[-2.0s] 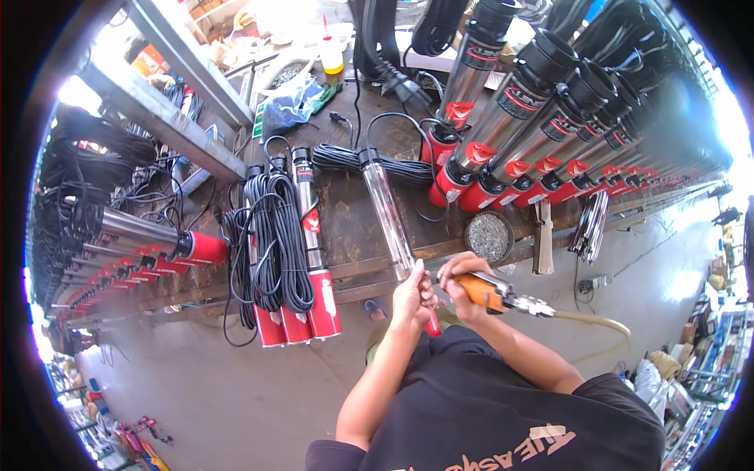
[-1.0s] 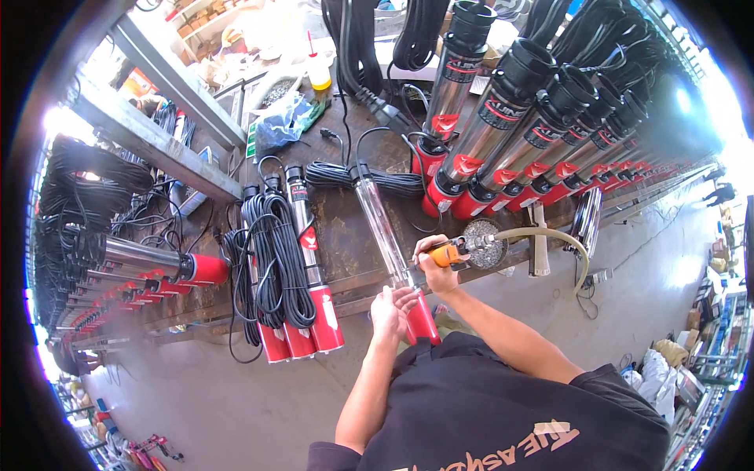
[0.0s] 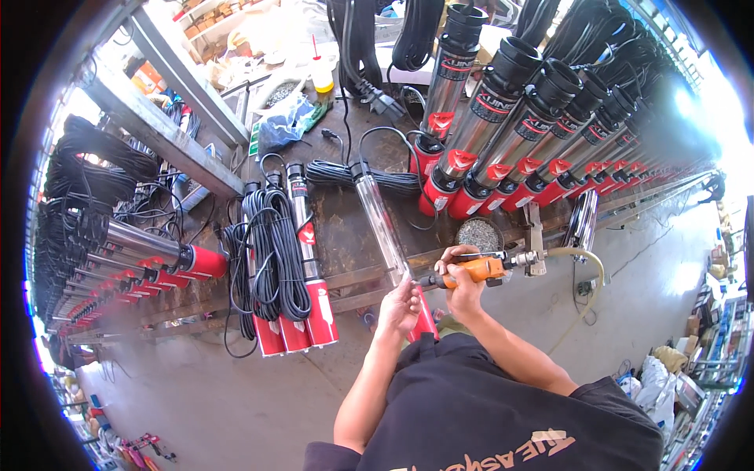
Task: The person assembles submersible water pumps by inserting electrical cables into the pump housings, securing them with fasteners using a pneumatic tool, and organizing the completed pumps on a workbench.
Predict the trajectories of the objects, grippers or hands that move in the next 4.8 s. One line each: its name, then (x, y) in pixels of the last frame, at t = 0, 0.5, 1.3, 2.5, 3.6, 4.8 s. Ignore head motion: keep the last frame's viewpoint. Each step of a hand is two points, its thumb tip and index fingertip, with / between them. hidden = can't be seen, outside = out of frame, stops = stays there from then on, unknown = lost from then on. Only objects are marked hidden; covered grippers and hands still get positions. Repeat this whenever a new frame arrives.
orange pneumatic screwdriver: (474, 271) (439, 247) (440, 243) (486, 246) stops
steel pump with red base: (390, 245) (395, 240) (397, 241) (384, 245) (352, 221) (315, 250)
coiled black power cable: (360, 177) (360, 177) (360, 177) (360, 177) (374, 186) (335, 246)
left hand: (405, 275)/(412, 283) (403, 267)/(410, 268) (416, 268)/(404, 283) (397, 269)/(377, 276) (374, 250)/(339, 245) (296, 271)/(293, 256)
right hand: (449, 269)/(457, 252) (422, 245)/(424, 235) (420, 247)/(424, 239) (484, 232)/(466, 240) (360, 185)/(381, 187) (326, 234)/(310, 232)

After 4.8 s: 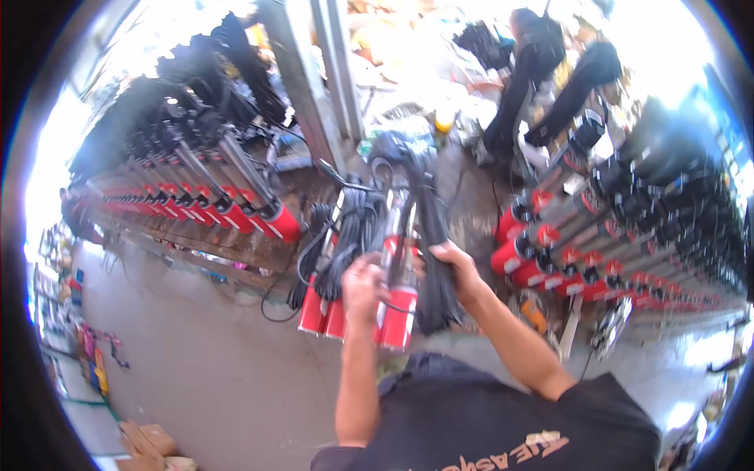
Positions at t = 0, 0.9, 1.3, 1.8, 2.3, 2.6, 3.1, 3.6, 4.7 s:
steel pump with red base: (398, 259) (422, 252) stops
steel pump with red base: (558, 219) (559, 212) (559, 209) (491, 267) (457, 315) (459, 310) (456, 313) (443, 306) (419, 330)
coiled black power cable: (437, 261) (393, 256) stops
coiled black power cable: (518, 94) (518, 94) (518, 94) (518, 94) (499, 80) (456, 209) (458, 245) stops
left hand: (379, 268)/(381, 255) (626, 185)/(627, 155) (608, 183)/(600, 158) (551, 247)/(542, 221) (476, 395)/(489, 377) (468, 390)/(483, 375) (478, 389)/(488, 375) (469, 368)/(474, 339) (500, 406)/(532, 376)
right hand: (435, 248)/(414, 241) (475, 301)/(486, 297) (517, 288)/(524, 285) (504, 157)/(528, 137) (524, 148)/(505, 94) (494, 228)/(480, 213) (514, 228)/(506, 230) (460, 151)/(458, 149) (473, 277)/(449, 277)

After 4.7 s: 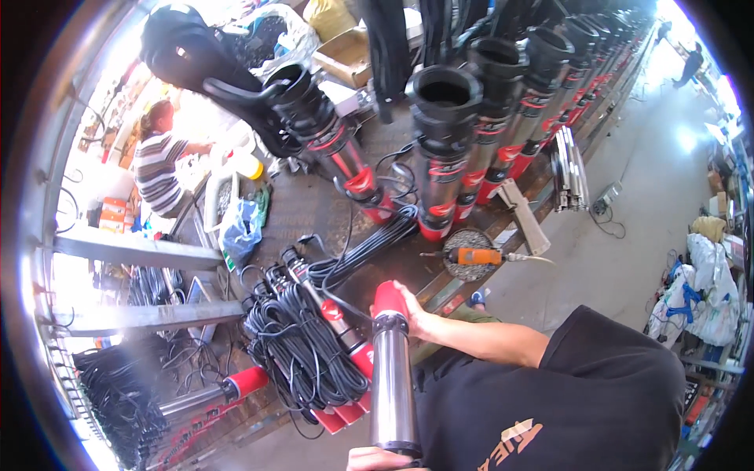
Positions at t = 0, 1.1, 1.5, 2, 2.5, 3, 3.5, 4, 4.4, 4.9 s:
steel pump with red base: (392, 377) (450, 364) (449, 382) (453, 392) (452, 396) (444, 399) (330, 365) (372, 276) stops
perforated metal strip: hidden (515, 197) (446, 275) (419, 333) (424, 337) (417, 345) (403, 320) (392, 300) stops
left hand: outside (437, 465)/(434, 414) (409, 320)/(392, 289) (395, 359)/(399, 338) (426, 371)/(412, 345) (420, 369)/(406, 353) (383, 348)/(372, 336) (378, 297)/(391, 307) (390, 294)/(385, 299) (416, 300)/(380, 302)
right hand: (395, 279)/(378, 300) (520, 219)/(533, 217) (430, 299)/(427, 275) (443, 323)/(426, 318) (453, 346)/(430, 331) (429, 336)/(422, 334) (403, 348)/(361, 321) (384, 307)/(387, 288) (394, 296)/(388, 293) (389, 298)/(391, 277)

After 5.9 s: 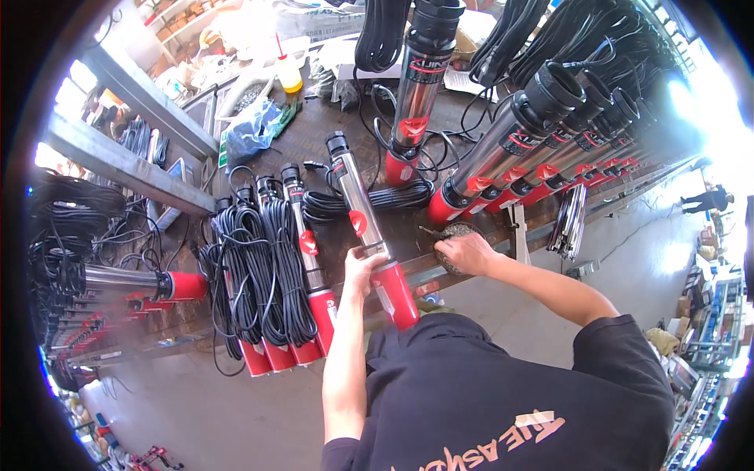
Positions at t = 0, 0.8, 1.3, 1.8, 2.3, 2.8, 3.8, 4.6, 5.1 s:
orange pneumatic screwdriver: (472, 248) (472, 248) (472, 248) (471, 250) (469, 250) (469, 250) (478, 251) (430, 227) (425, 229)
right hand: (448, 257)/(441, 246) (419, 252)/(424, 247) (386, 246)/(384, 240) (462, 240)/(447, 248) (386, 239)/(380, 246) (390, 248)/(390, 248) (466, 235)/(475, 212) (403, 225)/(414, 213) (400, 227)/(410, 216)

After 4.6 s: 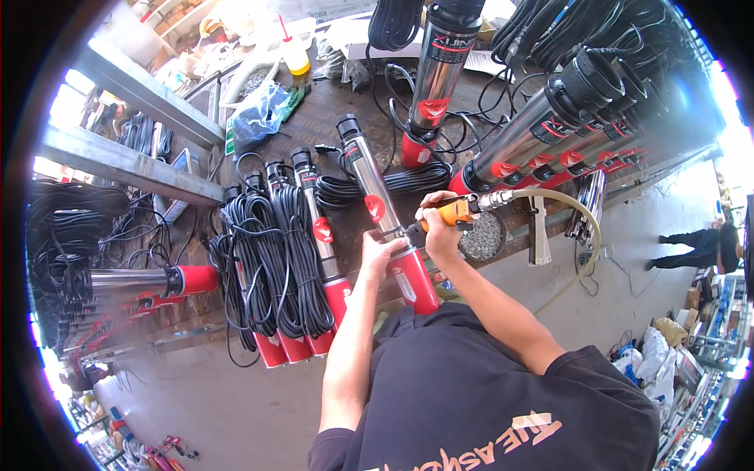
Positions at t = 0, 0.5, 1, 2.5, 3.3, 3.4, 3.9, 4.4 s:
orange pneumatic screwdriver: (450, 213) (445, 215) (445, 220) (551, 265) (458, 248) (455, 236) (443, 232) (500, 241)
left hand: (405, 241)/(381, 231) (405, 240)/(382, 231) (406, 240)/(383, 231) (459, 230)/(465, 231) (402, 243)/(405, 247) (399, 244)/(406, 243) (362, 227)/(369, 229) (400, 232)/(392, 225)
right hand: (422, 211)/(434, 199) (419, 213)/(430, 201) (417, 218)/(426, 208) (531, 247)/(546, 236) (432, 241)/(439, 233) (428, 230)/(436, 221) (412, 233)/(418, 226) (486, 227)/(493, 204)

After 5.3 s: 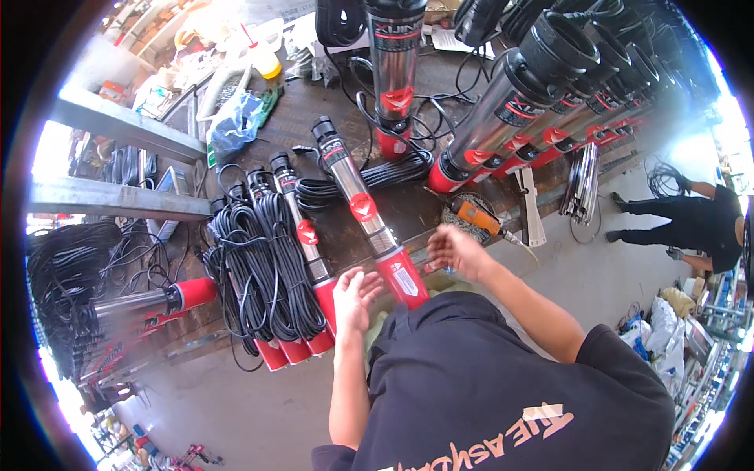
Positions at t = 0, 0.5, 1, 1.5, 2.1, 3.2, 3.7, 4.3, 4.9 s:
left hand: (358, 272)/(361, 268) (385, 287)/(383, 278) (381, 278)/(375, 270) (389, 276)/(379, 268) (373, 277)/(372, 272) (369, 278)/(368, 274) (366, 278)/(367, 275) (395, 278)/(384, 263) (401, 271)/(398, 262)
right hand: (441, 226)/(432, 243) (418, 281)/(421, 279) (418, 261)/(414, 256) (415, 268)/(411, 260) (411, 261)/(410, 247) (409, 255)/(405, 247) (406, 261)/(411, 249) (407, 266)/(411, 260) (413, 271)/(409, 262)

